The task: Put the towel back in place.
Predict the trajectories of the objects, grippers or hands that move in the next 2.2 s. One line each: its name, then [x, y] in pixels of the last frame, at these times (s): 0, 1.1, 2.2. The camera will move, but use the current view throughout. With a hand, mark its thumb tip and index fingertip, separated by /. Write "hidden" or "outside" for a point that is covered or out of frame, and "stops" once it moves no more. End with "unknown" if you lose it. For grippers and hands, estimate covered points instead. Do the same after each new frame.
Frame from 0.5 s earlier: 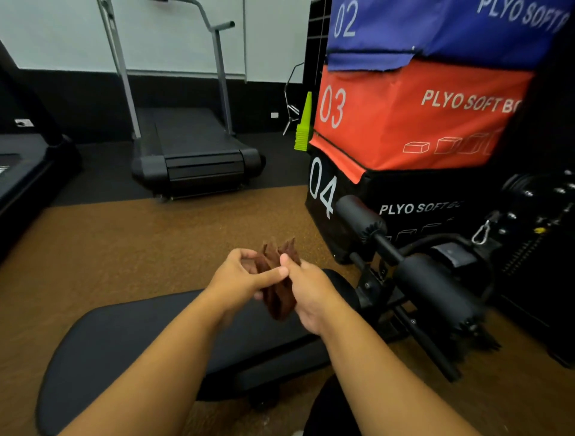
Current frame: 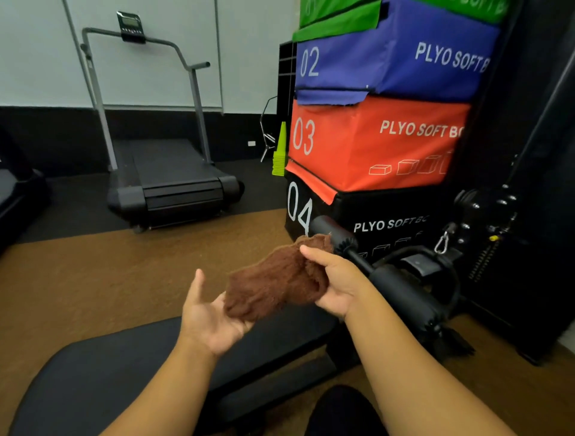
brown towel: [276, 280] [319, 276] [394, 279]
left hand: [215, 268]/[252, 278] [310, 236]/[316, 236] [382, 243]/[391, 243]
right hand: [298, 253]/[285, 253] [319, 266]/[321, 259] [394, 286]/[404, 267]

